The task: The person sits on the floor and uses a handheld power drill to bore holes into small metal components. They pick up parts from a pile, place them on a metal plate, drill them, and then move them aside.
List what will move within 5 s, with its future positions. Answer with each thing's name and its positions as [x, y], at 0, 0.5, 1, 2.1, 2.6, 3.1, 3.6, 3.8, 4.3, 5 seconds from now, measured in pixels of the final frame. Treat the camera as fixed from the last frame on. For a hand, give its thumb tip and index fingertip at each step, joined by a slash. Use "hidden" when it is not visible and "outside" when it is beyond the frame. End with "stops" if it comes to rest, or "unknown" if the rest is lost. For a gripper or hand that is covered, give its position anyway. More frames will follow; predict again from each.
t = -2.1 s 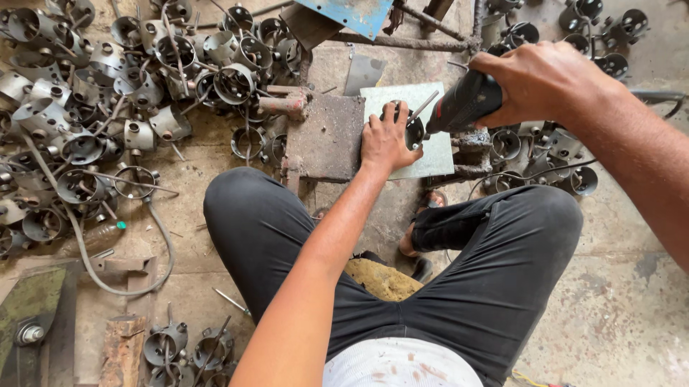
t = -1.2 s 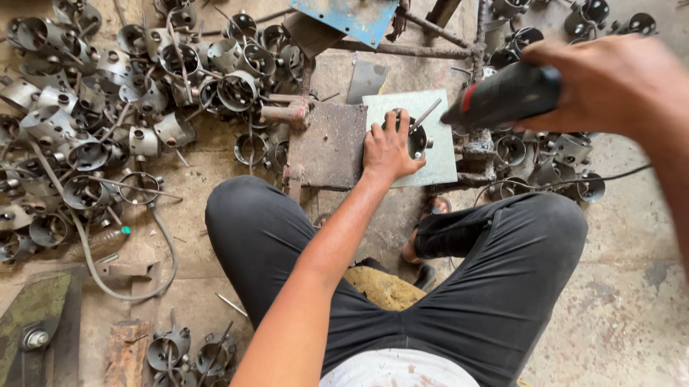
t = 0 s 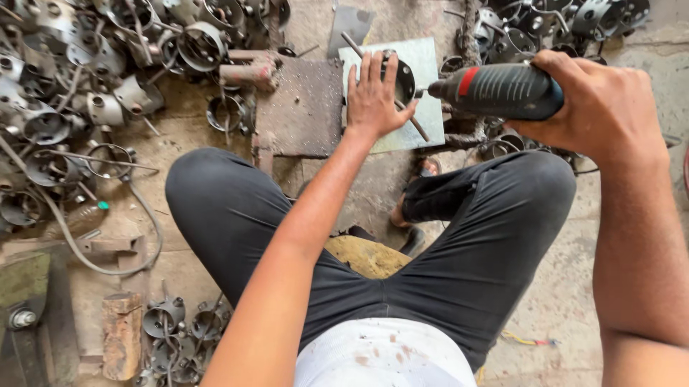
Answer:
black power drill with red band: [498, 91] [488, 30] [472, 44] [468, 45] [466, 45] [468, 47] [464, 48] [462, 48] [462, 52] [462, 54]
left hand: [414, 104]/[391, 56] [420, 101]/[389, 55] [426, 102]/[388, 53] [405, 123]/[385, 55] [406, 122]/[383, 58] [405, 122]/[382, 55] [410, 123]/[383, 55] stops
right hand: [516, 119]/[541, 53] [505, 72]/outside [491, 88]/[506, 3] [488, 75]/[498, 10] [488, 76]/[496, 12] [494, 78]/[496, 12] [487, 78]/[491, 19] [485, 75]/[489, 19] [489, 75]/[492, 23] [493, 72]/[488, 24]

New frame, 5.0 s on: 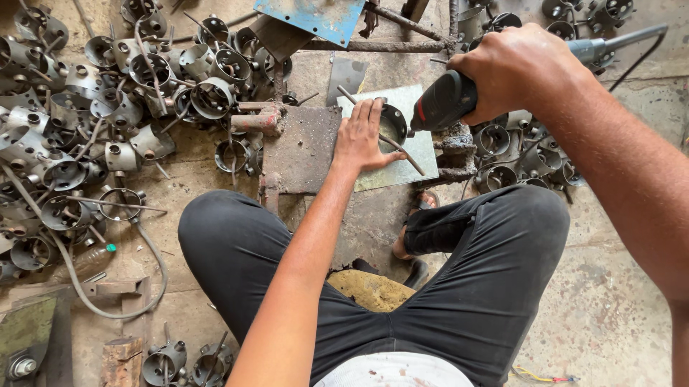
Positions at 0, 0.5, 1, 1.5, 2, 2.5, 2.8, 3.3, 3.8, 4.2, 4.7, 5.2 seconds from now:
black power drill with red band: [447, 100] [445, 99] [446, 98] [444, 96] [446, 97] [444, 81] [446, 87] [444, 90] [442, 81] [441, 79] [455, 106] [466, 127]
metal ring with cross rod: [386, 127] [385, 127] [387, 127] [387, 127] [387, 128] [376, 113] [378, 119] [387, 122] stops
left hand: [404, 157]/[375, 100] [405, 159]/[374, 100] [403, 157]/[375, 99] [403, 157]/[375, 100] [405, 156]/[376, 100] [402, 148]/[369, 87] [401, 153]/[370, 94] [409, 151]/[377, 89] [405, 144]/[376, 89] stops
right hand: [476, 116]/[468, 75] [471, 117]/[468, 75] [468, 119]/[468, 77] [466, 119]/[467, 80] [469, 117]/[466, 74] [493, 96]/[457, 39] [492, 103]/[461, 53] [460, 118]/[469, 68] [458, 104]/[467, 63] [457, 107]/[475, 59] unknown

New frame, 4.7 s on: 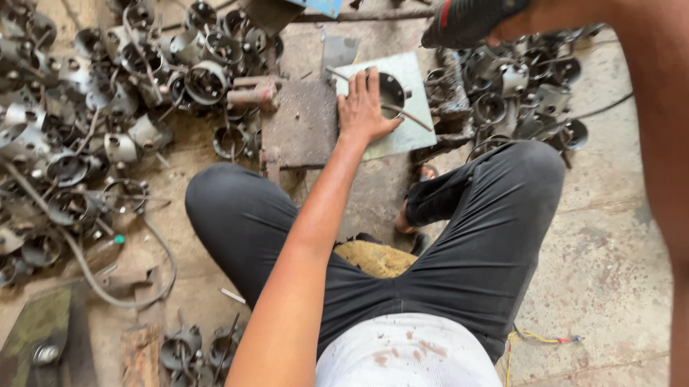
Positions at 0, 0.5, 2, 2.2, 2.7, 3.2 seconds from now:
black power drill with red band: [452, 76] [465, 98] [469, 131] [505, 125] [551, 101] [538, 83]
left hand: [400, 126]/[373, 70] [401, 124]/[371, 71] [399, 9]/outside [219, 80]/[195, 65] [277, 167]/[251, 167] [293, 199]/[291, 196]

